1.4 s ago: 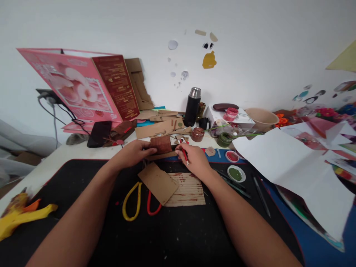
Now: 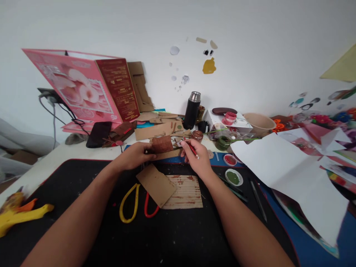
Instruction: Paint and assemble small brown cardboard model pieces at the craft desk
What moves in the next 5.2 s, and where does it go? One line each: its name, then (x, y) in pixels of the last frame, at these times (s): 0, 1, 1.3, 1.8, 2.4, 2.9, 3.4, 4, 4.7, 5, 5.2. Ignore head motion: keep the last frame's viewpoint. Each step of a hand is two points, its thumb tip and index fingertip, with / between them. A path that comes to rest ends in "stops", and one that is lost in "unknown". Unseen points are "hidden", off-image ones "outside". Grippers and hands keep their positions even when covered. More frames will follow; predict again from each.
brown cardboard boat model: (162, 147) (169, 151) (168, 150) (168, 151) (168, 149) (160, 140) (162, 141) (165, 142) stops
red paintbrush: (192, 149) (188, 151) (188, 152) (187, 152) (188, 152) (192, 156) (190, 161) (184, 162) stops
right hand: (182, 142)/(180, 146) (178, 146)/(179, 153) (178, 146)/(179, 153) (178, 147)/(179, 154) (179, 145)/(178, 151) (179, 146)/(173, 152) (176, 150)/(169, 158) (171, 153)/(167, 157) (170, 154)/(167, 159) (170, 154)/(168, 161) (170, 154)/(169, 162)

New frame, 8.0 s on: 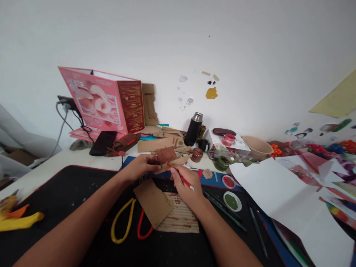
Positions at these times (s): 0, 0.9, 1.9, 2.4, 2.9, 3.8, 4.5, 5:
right hand: (172, 169)/(168, 174) (175, 167)/(172, 175) (177, 165)/(175, 176) (177, 166)/(177, 177) (173, 169)/(171, 177) (175, 167)/(173, 177) (177, 165)/(176, 176) (175, 167)/(173, 175)

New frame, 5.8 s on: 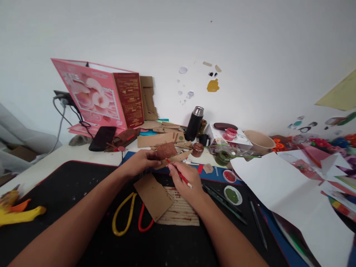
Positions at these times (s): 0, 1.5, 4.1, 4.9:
red paintbrush: (181, 176) (186, 170) (181, 174) (189, 168)
right hand: (170, 167)/(169, 174) (177, 160)/(176, 171) (171, 166)/(167, 168) (179, 158)/(175, 165)

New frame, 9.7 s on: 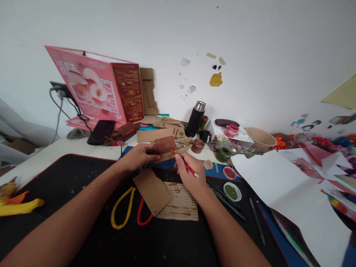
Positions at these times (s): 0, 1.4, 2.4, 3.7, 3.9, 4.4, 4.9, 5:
red paintbrush: (187, 165) (181, 168) (185, 166) (179, 169) (179, 169) (178, 170) (182, 169) (186, 166)
right hand: (177, 155)/(175, 164) (170, 161)/(166, 162) (175, 157)/(171, 159) (169, 162)/(164, 164) (168, 162)/(165, 165) (167, 163)/(165, 168) (171, 161)/(167, 165) (176, 156)/(173, 162)

